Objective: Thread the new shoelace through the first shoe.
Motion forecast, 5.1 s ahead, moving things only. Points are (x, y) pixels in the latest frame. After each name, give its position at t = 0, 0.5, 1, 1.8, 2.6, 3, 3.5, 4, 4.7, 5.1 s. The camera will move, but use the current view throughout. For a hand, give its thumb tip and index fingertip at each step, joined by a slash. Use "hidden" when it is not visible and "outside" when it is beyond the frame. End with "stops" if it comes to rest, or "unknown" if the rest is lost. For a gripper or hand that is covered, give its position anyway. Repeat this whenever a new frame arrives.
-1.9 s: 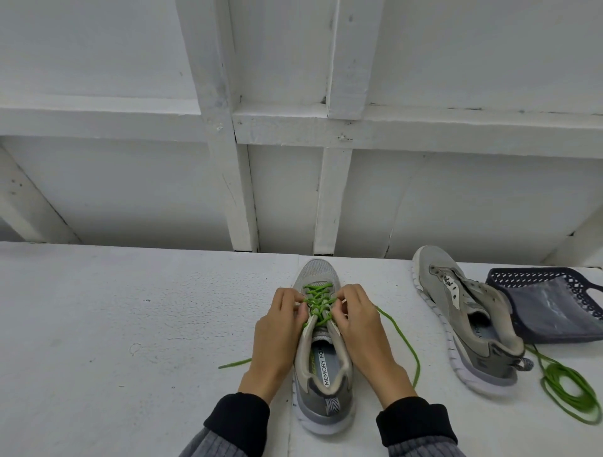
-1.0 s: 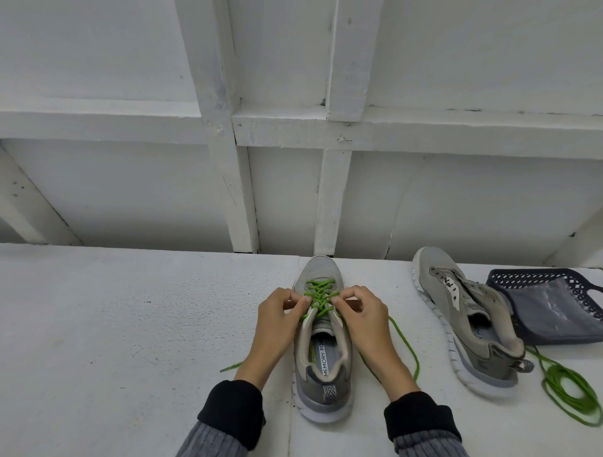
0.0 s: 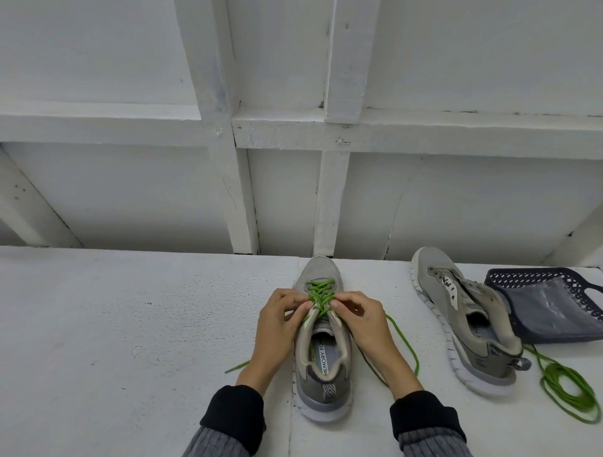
green shoelace: (320, 299) (321, 298) (320, 297) (323, 307) (324, 309) (325, 304) (327, 313) (329, 325) (328, 312) (328, 312)
left hand: (310, 303)/(312, 299) (308, 302)/(310, 300) (299, 297)/(304, 298) (304, 305)/(305, 306) (306, 305)/(312, 306) (290, 303)/(294, 304) (285, 306)/(299, 314) (260, 295)/(271, 311) (312, 351)/(306, 340) (320, 324)/(318, 318)
right hand: (331, 303)/(329, 297) (334, 300)/(332, 301) (344, 297)/(341, 299) (340, 308)/(342, 306) (339, 306)/(332, 303) (356, 300)/(355, 303) (359, 308)/(352, 311) (370, 297)/(368, 306) (333, 327)/(329, 321) (332, 326)/(329, 318)

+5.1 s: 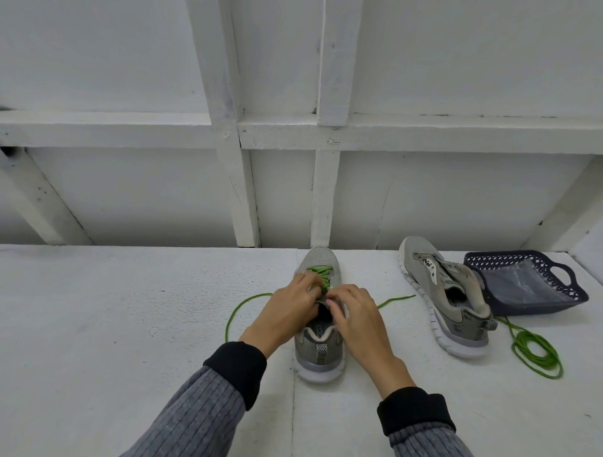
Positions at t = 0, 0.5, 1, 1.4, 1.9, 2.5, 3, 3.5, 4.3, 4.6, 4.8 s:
grey sneaker: (319, 316) (320, 315) (321, 314) (325, 314) (320, 301) stops
green shoelace: (321, 277) (321, 277) (321, 277) (321, 277) (321, 277) (321, 277) (319, 264) (325, 253) (317, 255) (321, 248) (320, 249)
left hand: (318, 299)/(315, 295) (321, 300)/(318, 294) (315, 304)/(319, 300) (314, 294)/(317, 289) (311, 283)/(312, 280) (304, 282)/(305, 280) (277, 256)/(295, 269) (286, 181)/(300, 174) (293, 233)/(293, 231) (320, 257)/(323, 271) (306, 249)/(320, 239)
right hand: (328, 299)/(325, 293) (335, 299)/(335, 292) (337, 297)/(335, 291) (340, 294)/(337, 287) (335, 282)/(331, 277) (334, 284)/(333, 273) (355, 254)/(340, 263) (364, 182)/(350, 175) (341, 243)/(330, 251) (333, 246)/(327, 245) (337, 243)/(332, 236)

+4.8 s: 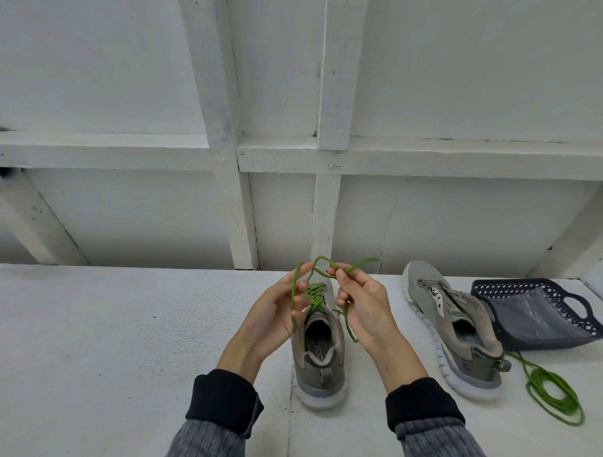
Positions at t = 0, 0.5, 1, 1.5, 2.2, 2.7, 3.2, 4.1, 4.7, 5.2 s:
green shoelace: (317, 288) (316, 292) (313, 304) (317, 304) (316, 298) (315, 293) stops
left hand: (304, 280)/(319, 269) (300, 285)/(304, 289) (238, 309)/(238, 306) (300, 305)/(303, 314) (274, 273)/(295, 284) (304, 264)/(314, 266) (314, 284)/(310, 281) (306, 275)/(310, 288) (311, 279)/(317, 276) (276, 281)/(284, 289)
right hand: (337, 273)/(332, 266) (338, 284)/(332, 281) (374, 300)/(366, 298) (340, 318)/(332, 313) (353, 276)/(336, 283) (331, 261)/(324, 261) (331, 280)/(328, 279) (326, 292)/(319, 296) (328, 288)/(323, 278) (353, 282)/(352, 287)

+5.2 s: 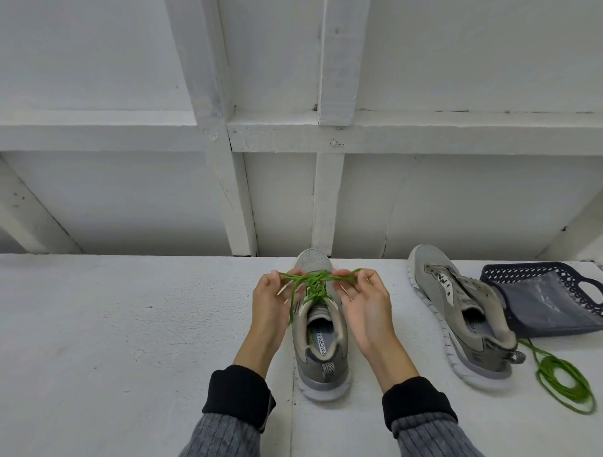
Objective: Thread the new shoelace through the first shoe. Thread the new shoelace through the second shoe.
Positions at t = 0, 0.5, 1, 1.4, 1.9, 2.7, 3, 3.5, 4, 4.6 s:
grey sneaker: (319, 326) (319, 326) (324, 329) (318, 321) (263, 311) (258, 312) stops
grey sneaker: (463, 315) (463, 315) (463, 315) (462, 305) (423, 303) (411, 302) (405, 312) (369, 313) (367, 321) (367, 321)
green shoelace: (316, 282) (317, 295) (261, 286) stops
green shoelace: (563, 380) (563, 380) (563, 380) (563, 380) (563, 380) (556, 372) (534, 374) (467, 320) (457, 286) (461, 295)
left hand: (275, 270)/(284, 280) (268, 281)/(268, 288) (325, 302)/(331, 303) (355, 366)/(333, 356) (282, 354)/(273, 338) (452, 341)/(428, 325) (432, 351)/(422, 338) (401, 344)/(388, 321) (443, 309)/(434, 285) (383, 265)/(395, 263)
right hand: (358, 271)/(356, 277) (369, 279)/(372, 285) (388, 296)/(382, 287) (450, 356)/(461, 328) (414, 340)/(413, 293) (573, 396)/(564, 379) (552, 405)/(547, 396) (488, 322)/(474, 321) (480, 284)/(470, 281) (478, 290)/(474, 288)

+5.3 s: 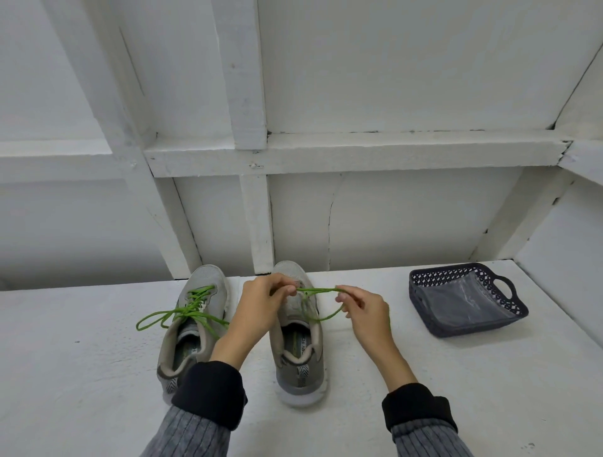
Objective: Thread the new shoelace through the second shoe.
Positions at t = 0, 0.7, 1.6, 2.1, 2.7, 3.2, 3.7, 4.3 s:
grey sneaker: (297, 335) (297, 335) (297, 333) (300, 356) (302, 359) (301, 359) (301, 359) (294, 361)
green shoelace: (320, 296) (371, 316) (368, 312) stops
left hand: (291, 286)/(299, 286) (287, 276)/(294, 276) (298, 283)/(298, 280) (287, 310)/(293, 295) (300, 302)/(298, 299) (299, 303)/(298, 298) (299, 303)/(298, 303) (284, 296)/(283, 300)
right hand: (343, 294)/(334, 287) (314, 281)/(311, 268) (310, 284)/(312, 273) (317, 298)/(316, 291) (314, 300)/(310, 299) (319, 313)/(312, 306) (302, 304)/(300, 301) (287, 298)/(286, 296)

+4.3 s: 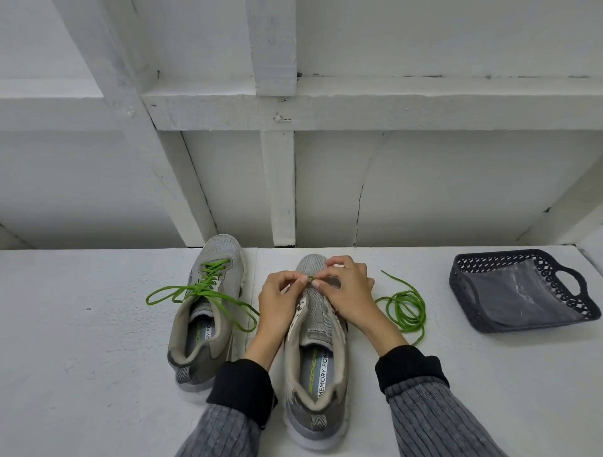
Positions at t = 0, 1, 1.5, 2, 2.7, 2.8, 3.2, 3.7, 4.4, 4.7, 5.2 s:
green shoelace: (405, 310) (404, 309) (403, 309) (404, 311) (405, 311) (407, 313) (408, 312) (409, 315) (357, 287) stops
left hand: (307, 276)/(306, 280) (296, 287)/(299, 285) (294, 283)/(299, 284) (263, 261)/(269, 264) (290, 276)/(293, 285) (278, 265)/(280, 273) (283, 266)/(285, 268) (242, 245)/(248, 251) (256, 244)/(259, 249) (287, 275)/(289, 282) (274, 262)/(280, 268)
right hand: (311, 279)/(310, 277) (303, 288)/(303, 291) (304, 286)/(303, 283) (319, 300)/(325, 293) (340, 308)/(336, 302) (341, 308)/(339, 301) (340, 303)/(338, 296) (342, 303)/(339, 298) (341, 302)/(338, 297) (341, 302)/(338, 297) (329, 300)/(331, 296)

